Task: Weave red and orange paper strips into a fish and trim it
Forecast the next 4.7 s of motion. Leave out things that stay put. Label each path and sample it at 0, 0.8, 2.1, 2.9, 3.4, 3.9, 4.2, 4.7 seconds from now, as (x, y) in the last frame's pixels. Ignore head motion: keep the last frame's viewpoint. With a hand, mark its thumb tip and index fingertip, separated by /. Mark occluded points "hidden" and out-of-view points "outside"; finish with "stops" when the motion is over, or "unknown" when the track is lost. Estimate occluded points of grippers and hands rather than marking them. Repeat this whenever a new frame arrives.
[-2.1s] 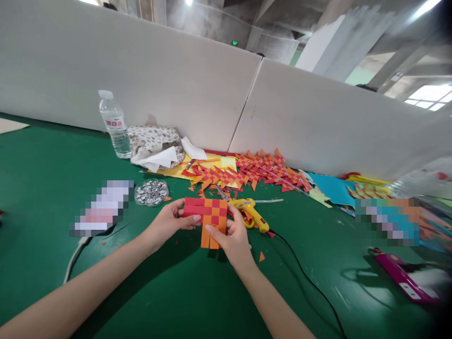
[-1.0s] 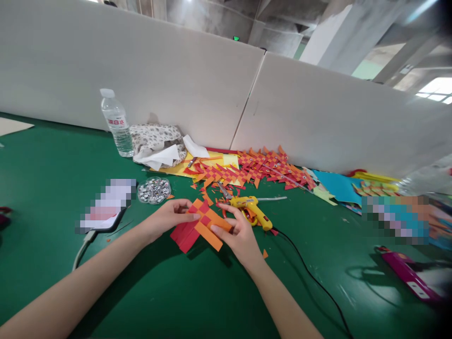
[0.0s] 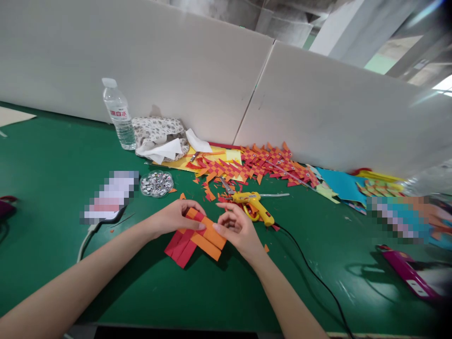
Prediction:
red and orange woven paper piece: (194, 235) (200, 244) stops
yellow hot glue gun: (254, 204) (254, 204) (255, 203) (252, 201) (238, 207) stops
left hand: (206, 227)/(204, 219) (205, 241)/(200, 240) (208, 228)/(201, 226) stops
right hand: (215, 226)/(218, 207) (218, 229)/(213, 216) (238, 206)/(238, 203) (254, 209)/(263, 196) (244, 215)/(247, 202) (245, 216)/(245, 205) stops

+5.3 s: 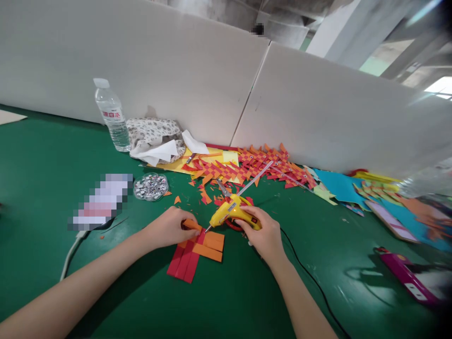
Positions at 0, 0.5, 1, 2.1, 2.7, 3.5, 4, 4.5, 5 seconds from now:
yellow hot glue gun: (232, 210) (234, 211) (235, 210) (252, 204) (246, 206) (233, 216) (225, 219) stops
left hand: (198, 231)/(196, 233) (194, 232)/(190, 236) (203, 231)/(196, 233) (209, 232)/(195, 233) (207, 240)/(197, 233) (197, 240)/(199, 235) (191, 241)/(197, 237) (192, 244)/(198, 235) (192, 245)/(198, 233)
right hand: (240, 220)/(241, 210) (239, 223)/(242, 208) (239, 224)/(241, 206) (255, 214)/(261, 201) (250, 217)/(255, 204) (241, 228)/(242, 212) (235, 228)/(232, 215) (236, 227)/(236, 215) (234, 228)/(241, 213)

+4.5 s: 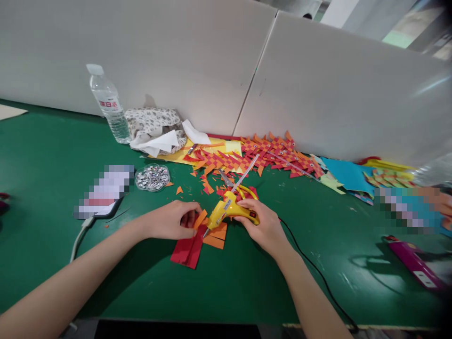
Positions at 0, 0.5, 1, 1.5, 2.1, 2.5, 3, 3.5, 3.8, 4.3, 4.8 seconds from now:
yellow hot glue gun: (228, 207) (230, 206) (231, 207) (229, 206) (230, 206) (231, 205) (230, 207) (228, 207) (226, 208) (237, 200) (246, 195)
left hand: (194, 232)/(201, 223) (194, 233)/(200, 222) (195, 232)/(201, 222) (194, 232)/(202, 221) (194, 231)/(202, 221) (194, 231)/(202, 222) (195, 231)/(202, 222) (195, 230)/(200, 223) (195, 231)/(199, 224) (199, 240)/(201, 222) (205, 237)/(200, 221)
right hand: (238, 216)/(238, 204) (237, 217)/(243, 202) (238, 217)/(246, 201) (235, 222)/(240, 201) (236, 221)/(240, 203) (238, 218)/(241, 204) (240, 217)/(240, 212) (240, 216)/(240, 216) (240, 216)/(241, 218) (243, 214)/(253, 215) (249, 207)/(258, 209)

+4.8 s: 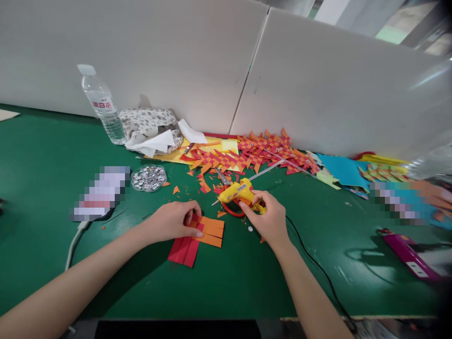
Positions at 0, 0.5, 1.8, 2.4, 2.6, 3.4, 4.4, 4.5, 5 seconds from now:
yellow hot glue gun: (242, 192) (242, 192) (222, 182) (228, 191) (227, 190) (247, 187) (239, 201) (240, 201) (223, 219)
left hand: (203, 235)/(198, 220) (202, 236)/(198, 220) (229, 189)/(230, 191) (237, 199)/(238, 197) (236, 200)/(237, 197) (228, 228)/(229, 195) (193, 226)/(194, 223) (193, 220)/(196, 221) (194, 216)/(199, 217)
right hand: (245, 204)/(255, 206) (245, 203)/(255, 207) (224, 204)/(229, 200) (272, 183)/(265, 185) (267, 185)/(262, 189) (262, 182)/(251, 181) (243, 189)/(240, 196) (240, 193)/(239, 197) (213, 228)/(225, 217)

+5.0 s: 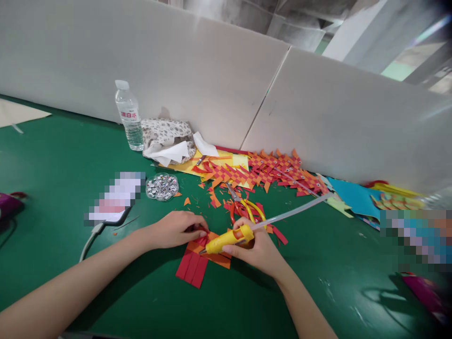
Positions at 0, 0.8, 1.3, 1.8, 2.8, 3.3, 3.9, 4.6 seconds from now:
yellow hot glue gun: (234, 239) (232, 240) (232, 240) (232, 239) (231, 239) (229, 242) (231, 243) (253, 224)
right hand: (225, 248)/(236, 237) (224, 266)/(233, 237) (239, 253)/(236, 237) (241, 251)/(236, 236) (234, 252)/(233, 233) (233, 252)/(233, 234) (235, 252)/(233, 235) (244, 240)/(246, 223)

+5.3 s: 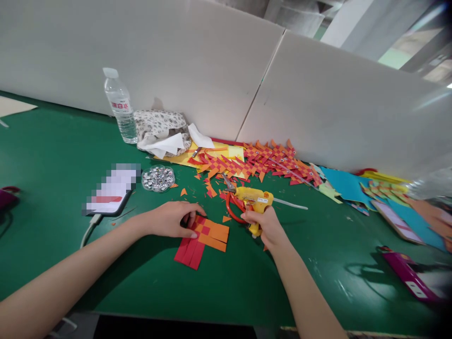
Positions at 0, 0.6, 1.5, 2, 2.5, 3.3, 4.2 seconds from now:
red and orange woven paper piece: (200, 234) (200, 235) (205, 227) (218, 215) (200, 188) (168, 165) (208, 204)
left hand: (197, 237)/(204, 219) (197, 244)/(203, 218) (202, 220)/(200, 212) (213, 219)/(208, 210) (195, 191)/(189, 189) (172, 172)/(165, 172) (208, 208)/(207, 207)
right hand: (242, 214)/(250, 210) (248, 205)/(252, 205) (235, 210)/(237, 199) (216, 222)/(226, 200) (234, 209)/(242, 193) (218, 279)/(211, 273) (223, 213)/(230, 201)

